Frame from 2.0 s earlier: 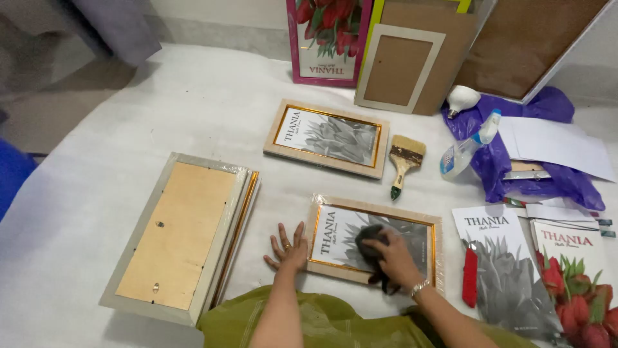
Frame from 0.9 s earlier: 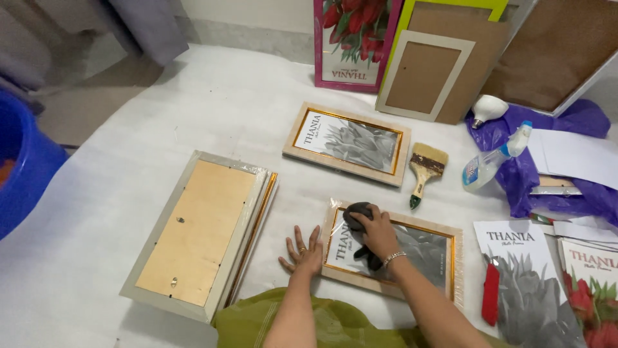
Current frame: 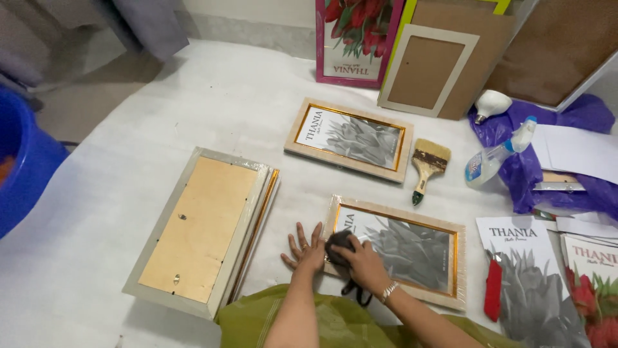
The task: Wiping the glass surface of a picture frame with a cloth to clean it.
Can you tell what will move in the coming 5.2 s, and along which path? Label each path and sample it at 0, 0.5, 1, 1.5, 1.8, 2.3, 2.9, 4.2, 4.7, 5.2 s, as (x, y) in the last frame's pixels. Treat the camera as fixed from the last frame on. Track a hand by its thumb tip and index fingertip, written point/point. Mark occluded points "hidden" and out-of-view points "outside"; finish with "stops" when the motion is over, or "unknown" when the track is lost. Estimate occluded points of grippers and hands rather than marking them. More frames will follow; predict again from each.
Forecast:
dark cleaning cloth: (340, 247) (353, 213) (378, 237) (386, 274) (408, 228) (418, 264) (436, 283) (410, 270) (391, 235) (380, 220)
right hand: (345, 263)/(333, 248) (352, 226)/(346, 208) (388, 250)/(371, 230) (398, 294)/(379, 274) (418, 247)/(406, 222) (426, 279)/(413, 258) (452, 307)/(430, 282) (428, 292)/(402, 272) (401, 255)/(384, 232) (387, 234)/(374, 214)

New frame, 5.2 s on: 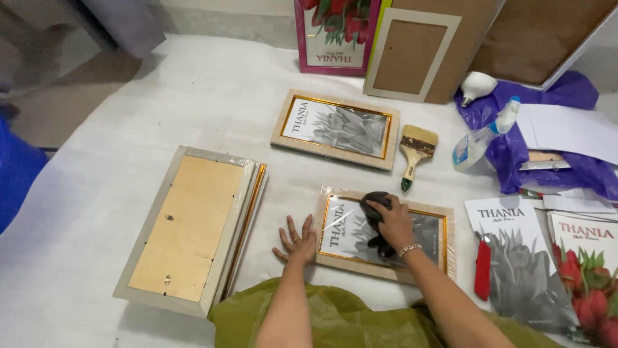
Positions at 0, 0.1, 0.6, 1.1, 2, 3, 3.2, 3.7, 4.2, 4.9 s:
dark cleaning cloth: (375, 209) (362, 218) (355, 204) (341, 232) (337, 196) (339, 247) (363, 230) (379, 259) (400, 242) (422, 255)
right hand: (382, 222)/(368, 204) (373, 233)/(356, 214) (363, 213)/(348, 199) (352, 241)/(337, 232) (342, 207)/(331, 192) (355, 263)/(335, 250) (377, 241)/(357, 227) (400, 278)/(375, 260) (414, 260)/(393, 241) (435, 278)/(417, 252)

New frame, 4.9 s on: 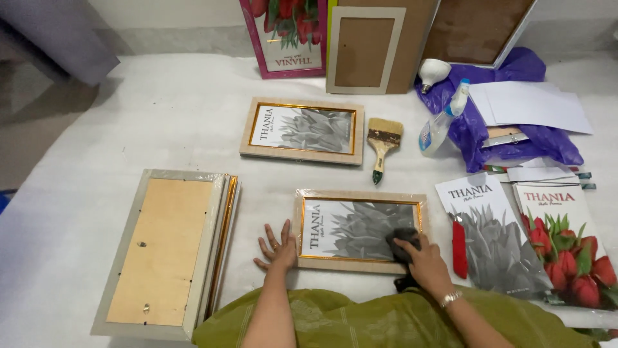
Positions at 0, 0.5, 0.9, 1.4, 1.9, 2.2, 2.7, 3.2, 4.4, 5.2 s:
dark cleaning cloth: (403, 244) (403, 207) (407, 256) (379, 235) (359, 208) (335, 242) (312, 245) (308, 218) (346, 243) (316, 230)
left hand: (290, 234)/(284, 222) (290, 235)/(286, 221) (291, 236)/(287, 221) (290, 236)/(287, 221) (290, 234)/(286, 220) (290, 235)/(287, 221) (290, 235)/(286, 222) (290, 234)/(286, 221) (319, 246)/(314, 238) (327, 237)/(325, 226)
right hand: (417, 264)/(397, 241) (411, 221)/(402, 198) (424, 274)/(405, 254) (392, 251)/(372, 233) (368, 226)/(353, 205) (344, 252)/(330, 245) (328, 257)/(307, 250) (320, 234)/(301, 217) (357, 235)/(358, 212) (425, 236)/(422, 229)

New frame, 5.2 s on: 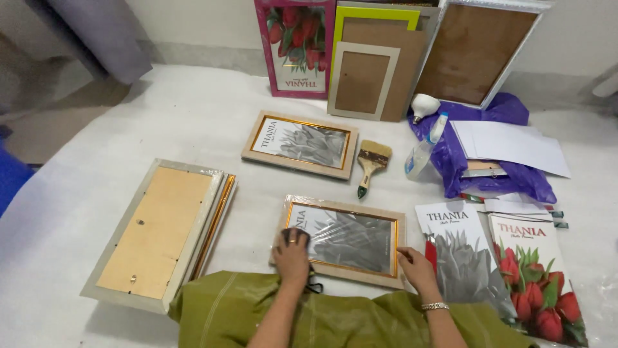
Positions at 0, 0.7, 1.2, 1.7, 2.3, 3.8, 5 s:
dark cleaning cloth: (295, 239) (354, 243) (356, 230) (293, 209) (340, 207) (381, 235) (296, 233)
left hand: (305, 247)/(304, 236) (359, 253)/(366, 249) (362, 244)/(368, 229) (301, 223)/(302, 206) (344, 218)/(348, 204) (386, 249)/(391, 235) (303, 243)/(306, 237)
right hand: (400, 257)/(398, 250) (405, 247)/(403, 241) (399, 247)/(402, 238) (397, 251)/(406, 238) (400, 250)/(408, 239) (410, 249)/(405, 237) (406, 251)/(405, 237)

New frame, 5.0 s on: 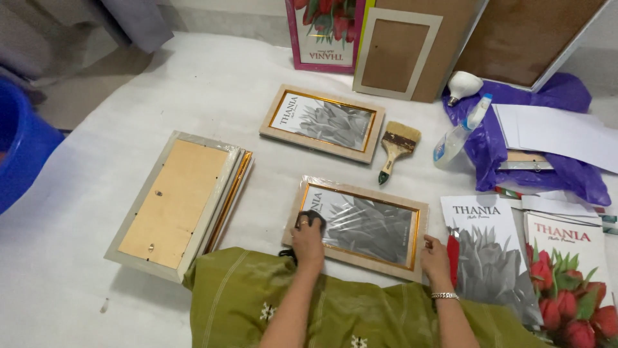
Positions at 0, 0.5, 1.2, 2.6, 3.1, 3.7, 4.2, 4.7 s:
dark cleaning cloth: (310, 222) (351, 240) (384, 245) (403, 229) (322, 202) (310, 191) (406, 216) (332, 210)
left hand: (317, 232)/(320, 227) (356, 249)/(357, 244) (386, 256)/(388, 251) (411, 242)/(412, 231) (332, 216)/(328, 194) (318, 205)/(316, 187) (412, 231)/(416, 216) (341, 225)/(340, 202)

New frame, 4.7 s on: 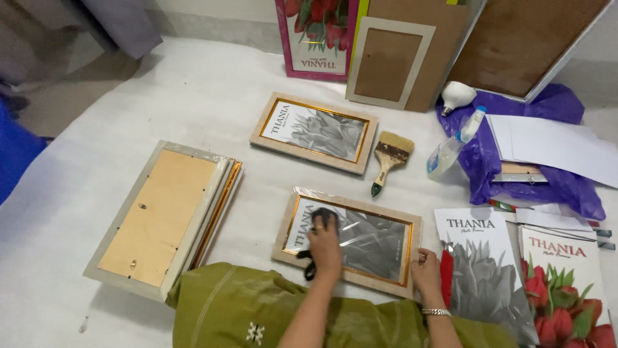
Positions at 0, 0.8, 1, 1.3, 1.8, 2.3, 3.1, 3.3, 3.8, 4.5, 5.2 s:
dark cleaning cloth: (323, 220) (326, 236) (395, 259) (326, 237) (386, 263) (297, 242) (302, 234) (370, 246) (302, 222) (299, 216) (322, 206)
left hand: (332, 236)/(331, 213) (333, 234)/(325, 233) (400, 271)/(402, 259) (333, 249)/(335, 236) (393, 274)/(397, 266) (301, 258)/(301, 251) (311, 234)/(305, 230) (376, 260)/(378, 250) (306, 236)/(308, 220) (301, 232)/(305, 214) (327, 220)/(329, 203)

